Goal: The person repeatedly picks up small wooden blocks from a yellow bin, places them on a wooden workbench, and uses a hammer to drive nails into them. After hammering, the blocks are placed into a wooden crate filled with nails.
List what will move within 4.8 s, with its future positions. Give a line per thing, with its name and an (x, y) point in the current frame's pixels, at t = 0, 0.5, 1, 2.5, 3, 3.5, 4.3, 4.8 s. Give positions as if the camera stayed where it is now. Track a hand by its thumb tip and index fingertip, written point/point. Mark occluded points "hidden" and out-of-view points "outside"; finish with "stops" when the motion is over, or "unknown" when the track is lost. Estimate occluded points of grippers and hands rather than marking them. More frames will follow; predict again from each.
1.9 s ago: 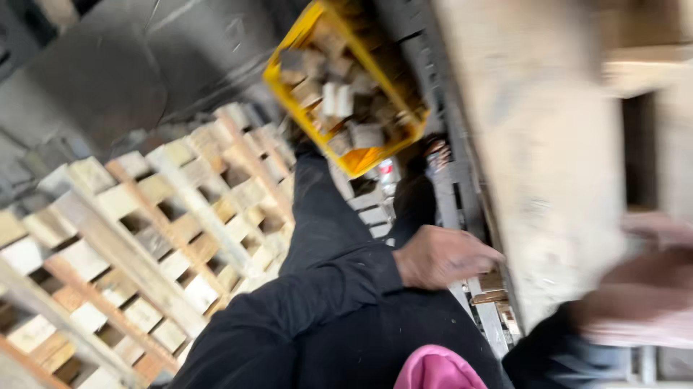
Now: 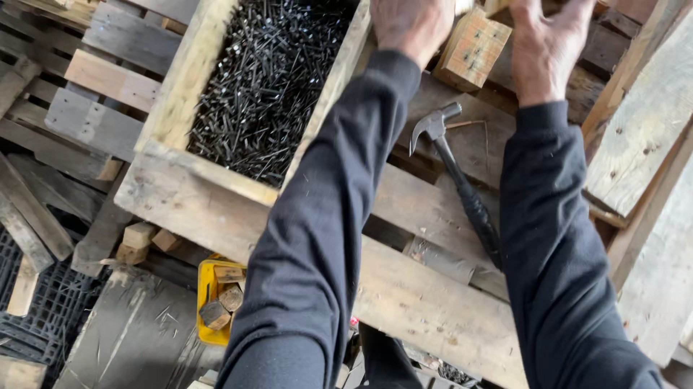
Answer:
cracked pale wooden block: hidden hidden hidden (272, 330) (278, 339) (288, 347) (410, 286) (391, 175)
tan wooden block: hidden hidden hidden (280, 322) (289, 313) (296, 314) (442, 194) (533, 125)
left hand: (458, 3)/(424, 30) (446, 21)/(429, 32) (406, 76)/(422, 61) (272, 307)/(258, 299) (282, 321)/(280, 307) (294, 333)/(289, 302) (376, 323)/(401, 194) (372, 216)/(356, 156)

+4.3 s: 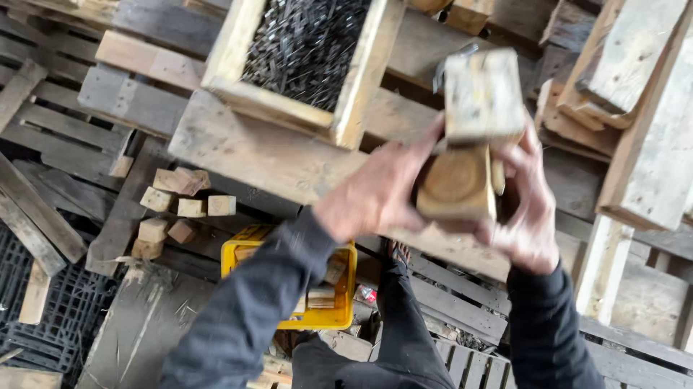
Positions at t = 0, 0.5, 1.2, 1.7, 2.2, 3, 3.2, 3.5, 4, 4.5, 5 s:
claw hammer: (441, 73) (441, 73) (468, 112) (506, 115) (506, 279) (540, 265) (501, 269) (637, 282) (543, 249) (584, 244) (493, 256)
cracked pale wooden block: (457, 186) (412, 125) (410, 127) (437, 142) (443, 210) (451, 245) (454, 242) (457, 244) (446, 250) (448, 248) (407, 271)
tan wooden block: (482, 95) (538, 57) hidden hidden hidden hidden hidden hidden hidden hidden hidden
left hand: (427, 229)/(442, 107) (398, 166)/(379, 111) (395, 146)/(371, 115) (445, 173)/(397, 130) (446, 241)/(413, 198) (459, 266)/(442, 222) (465, 268)/(446, 219) (465, 259)/(449, 221) (454, 270)/(432, 232) (462, 265)/(438, 227) (416, 298)/(378, 265)
right hand: (468, 231)/(495, 146) (541, 51)/(599, 8) (470, 160)/(492, 133) (498, 151)/(499, 157) (521, 313)/(528, 315) (537, 301)/(527, 292) (516, 305)/(522, 301) (594, 329)/(585, 325) (539, 306)/(534, 294) (545, 289)/(542, 292) (508, 293)/(513, 307)

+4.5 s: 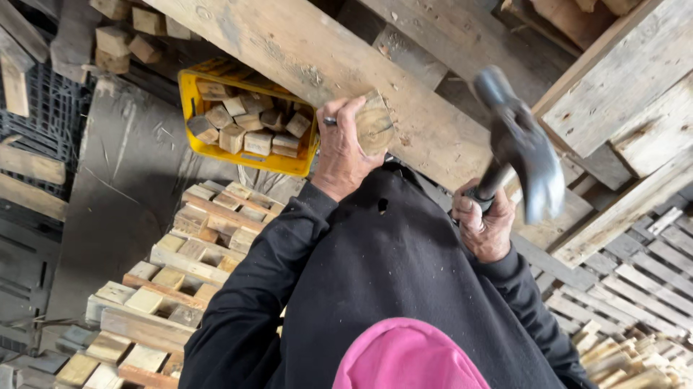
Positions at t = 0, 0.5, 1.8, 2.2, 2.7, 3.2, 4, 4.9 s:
claw hammer: (509, 151) (433, 143) (632, 235) (456, 129) (620, 285) (614, 257) (511, 98) (467, 114)
cracked pale wooden block: (371, 123) (328, 139) (381, 97) (381, 91) (410, 64) (415, 64) (415, 67) (340, 78)
left hand: (387, 145)/(361, 97) (334, 167)/(297, 126) (381, 129)/(348, 86) (380, 127)/(346, 79) (409, 104)/(374, 51) (407, 99)/(377, 51) (404, 117)/(380, 55) (295, 80)/(353, 87)
right hand: (454, 186)/(457, 188) (435, 183)/(437, 196) (578, 214)/(550, 176) (463, 173)/(472, 168) (541, 251)/(531, 201) (549, 256)/(532, 206) (497, 167)/(495, 170) (460, 156)/(457, 165)

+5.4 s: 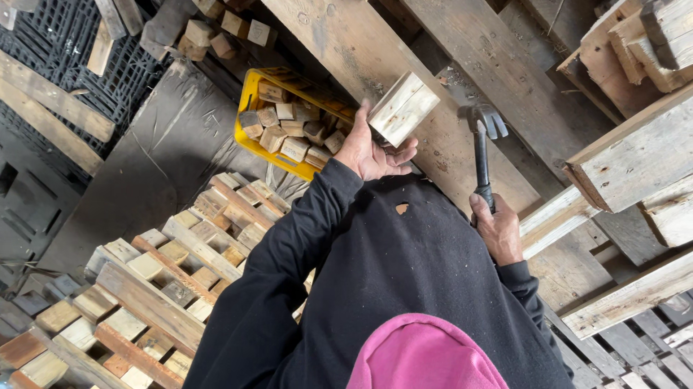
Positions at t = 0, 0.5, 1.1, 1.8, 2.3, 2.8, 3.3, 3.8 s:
claw hammer: (482, 157) (474, 144) (473, 145) (495, 129) (434, 95) (422, 124) (421, 151) (415, 128)
cracked pale wooden block: (403, 109) (405, 106) (429, 97) (336, 152) (322, 119) (244, 24) hidden hidden
left hand: (363, 97)/(412, 127) (414, 133)/(410, 120) (443, 124)/(408, 73) (328, 148)/(330, 151) (310, 105)/(325, 115) (242, 47)/(229, 42) outside unknown
right hand: (475, 197)/(477, 213) (472, 190)/(494, 187) (467, 191)/(492, 186) (486, 171)/(503, 165) (430, 141)/(454, 121) (428, 169)/(450, 155) (419, 171)/(442, 162) (421, 167)/(443, 153)

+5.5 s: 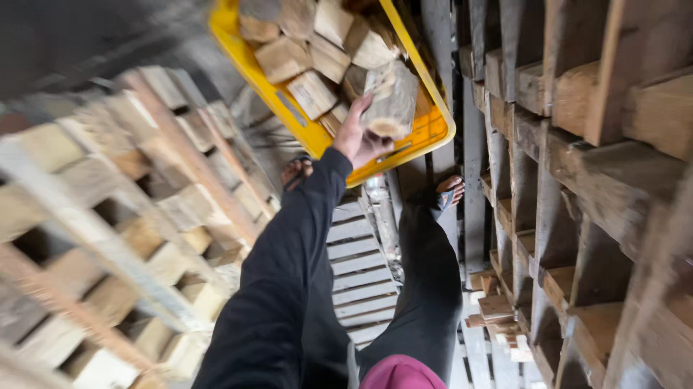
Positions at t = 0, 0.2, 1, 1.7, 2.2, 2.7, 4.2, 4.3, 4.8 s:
greyish wooden block with nail holes: (390, 99) (409, 114) hidden outside outside outside outside stops
left hand: (378, 84)/(404, 92) (363, 100)/(419, 103) unknown

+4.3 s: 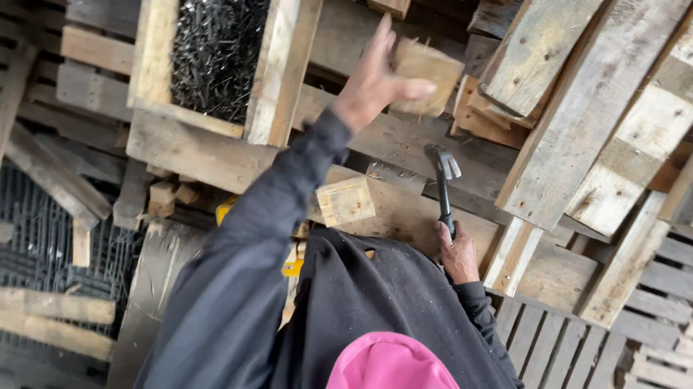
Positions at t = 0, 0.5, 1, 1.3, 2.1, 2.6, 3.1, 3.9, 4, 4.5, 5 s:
claw hammer: (444, 189) (438, 181) (437, 178) (457, 197) (429, 208) (385, 224) (499, 223) (390, 183) (404, 160) (413, 182) (413, 220)
stamped wooden block with nail marks: (426, 79) (284, 199) (325, 185) (335, 184) (340, 181) (343, 176) (345, 176) (347, 176) (350, 172) (343, 176) (308, 227)
left hand: (433, 89)/(395, 9) (305, 213)/(253, 183) (362, 184)/(279, 181) (373, 189)/(296, 181) (382, 185)/(304, 174) (384, 187)/(312, 172) (388, 189)/(315, 170) (386, 180)/(311, 169) (389, 182)/(317, 163) (380, 183)/(310, 161) (260, 238)/(313, 199)
right hand: (439, 224)/(443, 229) (430, 212)/(433, 218) (436, 216)/(441, 223) (456, 256)/(450, 248) (425, 262)/(438, 261) (410, 261)/(431, 253) (495, 251)/(478, 241) (412, 212)/(431, 220) (428, 219)/(434, 217) (441, 243)/(438, 245) (433, 250)/(441, 255)

